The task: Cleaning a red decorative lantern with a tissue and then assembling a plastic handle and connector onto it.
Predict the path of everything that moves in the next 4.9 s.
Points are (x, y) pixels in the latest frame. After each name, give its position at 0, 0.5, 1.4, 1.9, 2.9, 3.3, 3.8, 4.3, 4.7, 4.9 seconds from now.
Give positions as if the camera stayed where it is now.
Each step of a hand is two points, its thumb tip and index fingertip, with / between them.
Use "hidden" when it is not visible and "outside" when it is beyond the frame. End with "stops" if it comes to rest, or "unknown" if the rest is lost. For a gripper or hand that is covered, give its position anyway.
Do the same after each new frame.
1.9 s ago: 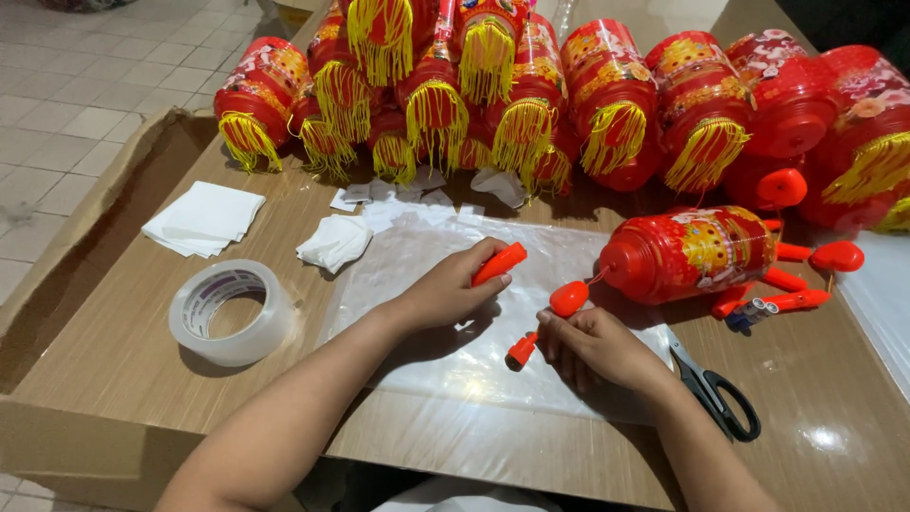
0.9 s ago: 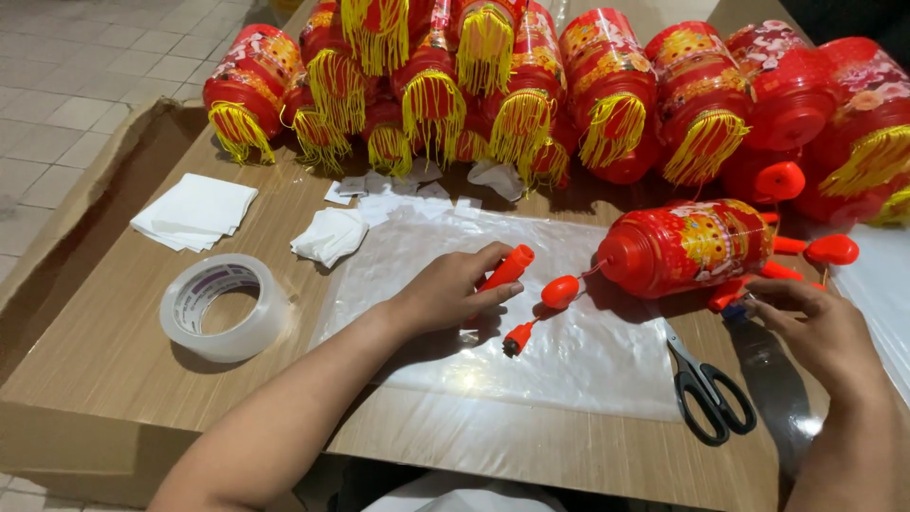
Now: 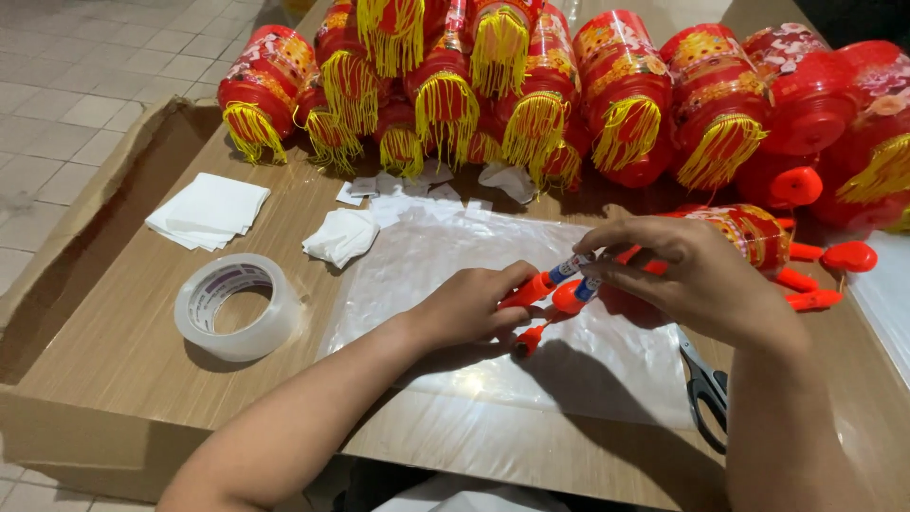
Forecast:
red plastic handle tube: (523, 293) (521, 290) (525, 285) (524, 286) (503, 241) (508, 294) (512, 300) (508, 299) (501, 292) (491, 286)
small red connector cap: (528, 341) (528, 341) (528, 341) (528, 341) (525, 340) (552, 300) (555, 303) (553, 302) (561, 306) (562, 311)
pair of blue and white batteries: (574, 276) (564, 275) (566, 261) (547, 265) (514, 193) (544, 287) (542, 287) (540, 286) (538, 285) (515, 261)
left hand: (522, 312)/(532, 290) (522, 311)/(530, 286) (536, 313)/(526, 286) (533, 312)/(528, 284) (519, 249)/(517, 211) (517, 313)/(531, 282) (507, 313)/(526, 289) (506, 315)/(523, 289) (506, 310)/(520, 277) (504, 298)/(510, 265)
right hand: (598, 271)/(580, 257) (585, 272)/(560, 252) (575, 257)/(557, 223) (560, 262)/(544, 233) (534, 349)/(519, 328) (562, 320)/(545, 289) (559, 321)/(546, 291) (559, 323)/(544, 290) (571, 320)/(557, 289) (575, 323)/(565, 295)

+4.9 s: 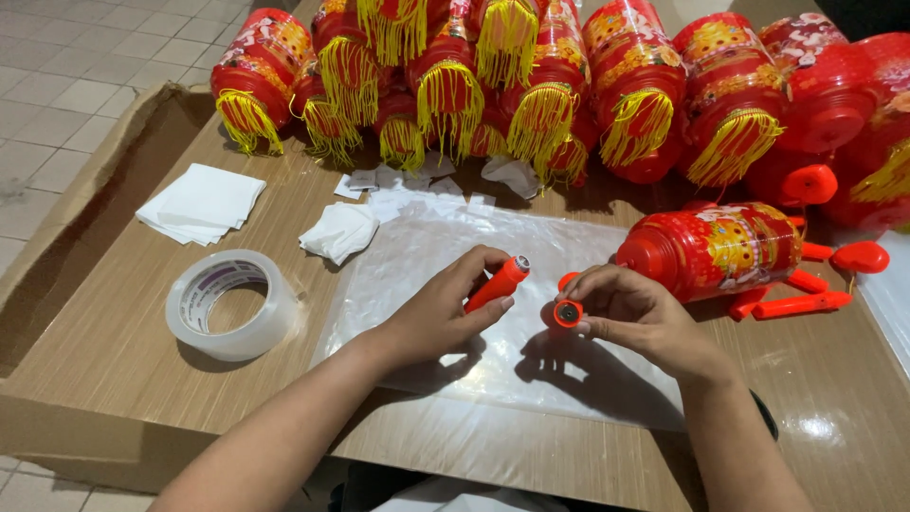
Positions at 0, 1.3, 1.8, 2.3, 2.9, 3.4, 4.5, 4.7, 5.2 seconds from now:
red plastic handle tube: (495, 287) (510, 295) (513, 305) (510, 308) (519, 301) (521, 302) (520, 305) stops
small red connector cap: (567, 313) (543, 297) (539, 306) (534, 310) (545, 303) (543, 305) stops
left hand: (508, 301)/(515, 266) (499, 311)/(523, 283) (504, 319)/(520, 297) (509, 318)/(521, 297) (516, 317)/(524, 296) (518, 311)/(524, 296) (517, 317)/(519, 303) stops
right hand: (581, 326)/(571, 297) (543, 321)/(540, 283) (540, 325)/(531, 295) (537, 326)/(530, 300) (533, 322)/(523, 298) (541, 316)/(531, 297) (520, 324)/(510, 302) (528, 324)/(518, 304) (539, 323)/(532, 301)

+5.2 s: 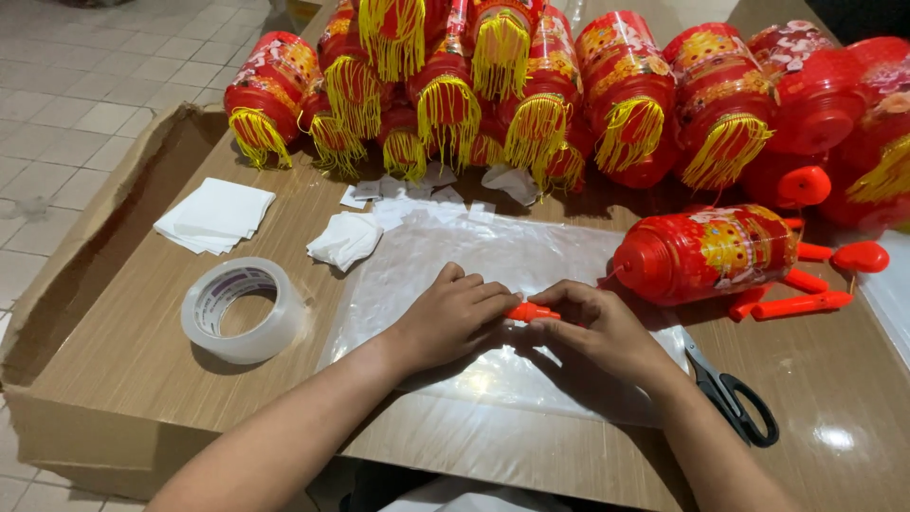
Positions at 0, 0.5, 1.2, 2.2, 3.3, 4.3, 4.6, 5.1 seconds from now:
red plastic handle tube: (513, 310) (512, 312) (477, 285) (539, 267) (545, 280) (615, 219) (623, 231) (620, 233)
small red connector cap: (537, 313) (536, 315) (535, 319) (538, 342) stops
pair of blue and white batteries: hidden hidden (506, 256) hidden (482, 307) (462, 207) (479, 186) (484, 181)
left hand: (515, 323)/(514, 308) (514, 321)/(511, 310) (493, 272)/(505, 259) (489, 247)/(506, 249) (492, 270)/(507, 290) (494, 213)/(484, 201) (494, 199)/(488, 183) (493, 195)/(486, 177)
right hand: (535, 324)/(528, 303) (528, 330)/(524, 304) (524, 334)/(522, 305) (572, 281)/(570, 260) (576, 285)/(584, 238) (634, 250)/(657, 260) (625, 262)/(636, 286) (621, 258)/(633, 288)

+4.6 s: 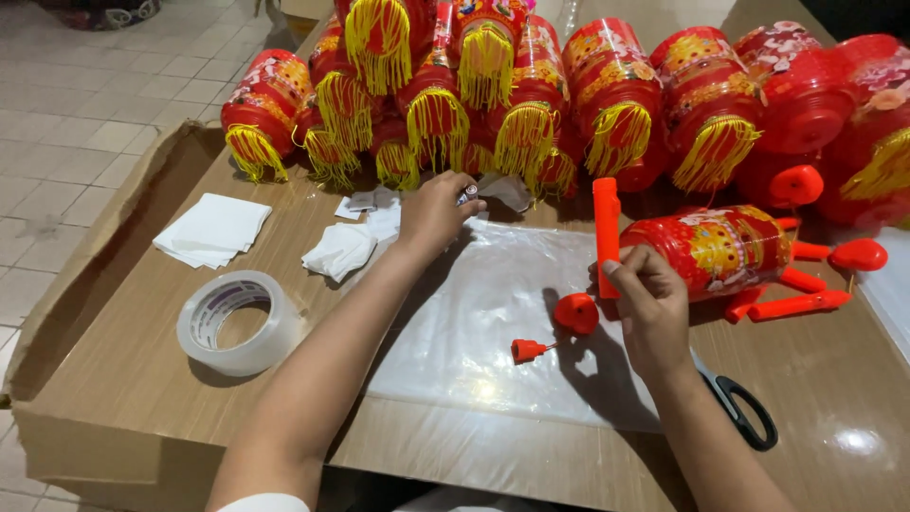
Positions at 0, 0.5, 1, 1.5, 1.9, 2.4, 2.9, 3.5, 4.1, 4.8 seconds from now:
red plastic handle tube: (607, 236) (602, 238) (602, 235) (602, 237) (595, 239) (593, 239) (583, 236) (531, 258) (496, 294) (519, 298)
small red connector cap: (528, 350) (528, 350) (528, 350) (528, 350) (528, 350) (528, 350) (528, 350) (528, 350) (525, 344) (539, 322)
left hand: (482, 207)/(476, 192) (483, 203)/(475, 186) (483, 196)/(471, 177) (460, 182)/(462, 167) (464, 193)/(465, 177) (467, 199)/(453, 171) (475, 187)/(472, 171) (536, 279)/(540, 249) (506, 310)/(519, 276) (536, 334)/(532, 302)
right hand: (610, 266)/(622, 290) (604, 263)/(617, 293) (603, 262)/(616, 291) (600, 263)/(613, 288) (592, 265)/(605, 290) (589, 265)/(605, 292) (577, 271)/(598, 292) (524, 316)/(546, 300) (527, 360)/(523, 336) (535, 342)/(536, 314)

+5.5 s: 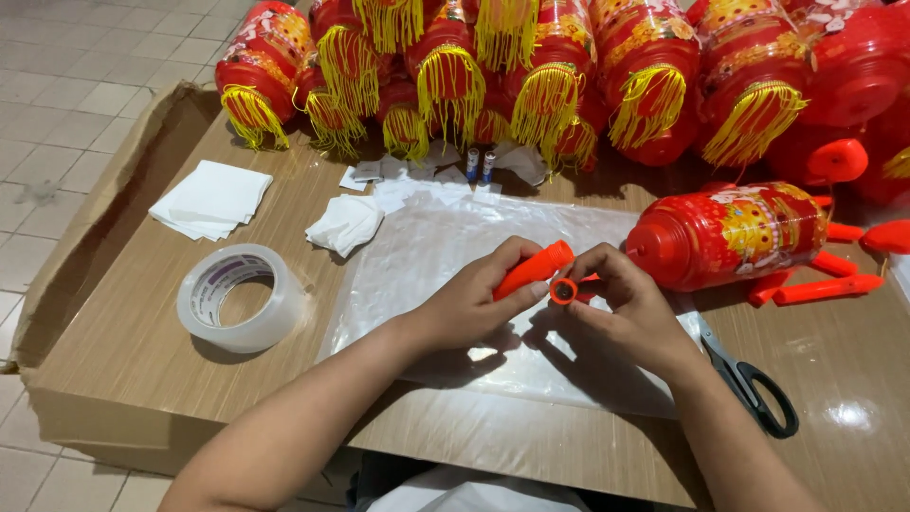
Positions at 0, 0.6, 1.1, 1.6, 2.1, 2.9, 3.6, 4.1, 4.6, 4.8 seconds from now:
red plastic handle tube: (533, 269) (524, 286) (505, 295) (516, 301) (510, 295) (494, 305) (508, 298) stops
small red connector cap: (564, 290) (567, 289) (554, 299) (556, 304) (556, 298) (540, 308) (551, 299) (555, 301) stops
left hand: (546, 294)/(547, 269) (531, 309)/(541, 283) (518, 308)/(527, 290) (514, 298)/(527, 299) (519, 310)/(533, 295) (502, 297)/(505, 314) (515, 295)/(524, 297) (513, 312)/(528, 287) (520, 307)/(532, 293) (518, 310)/(531, 284)
right hand: (562, 309)/(569, 280) (566, 308)/(566, 278) (556, 317)/(556, 294) (556, 322)/(558, 298) (558, 318)/(559, 294) (544, 327)/(546, 306) (554, 316)/(558, 295) (556, 318)/(550, 297) (558, 315)/(555, 295) (557, 309)/(553, 292)

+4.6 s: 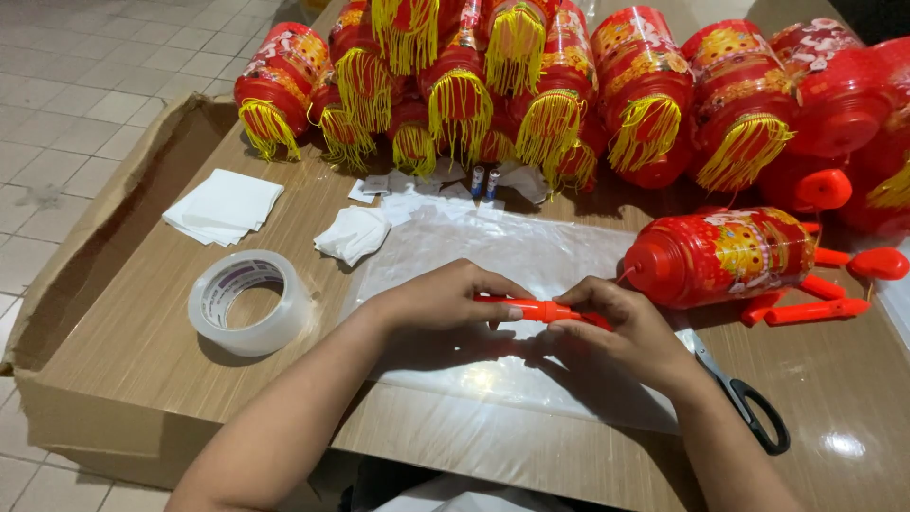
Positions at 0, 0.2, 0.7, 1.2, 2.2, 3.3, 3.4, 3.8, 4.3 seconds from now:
red plastic handle tube: (512, 307) (511, 302) (523, 302) (523, 302) (526, 296) (536, 302) stops
left hand: (523, 318)/(535, 305) (521, 321)/(533, 297) (529, 315)/(531, 291) (518, 316)/(528, 296) (529, 300)/(529, 299) (537, 308)/(541, 299) stops
right hand: (559, 327)/(556, 307) (558, 321)/(554, 305) (559, 310)/(545, 299) (562, 319)/(549, 294) (556, 304)/(539, 298) (558, 312)/(547, 304) (552, 323)/(550, 294) stops

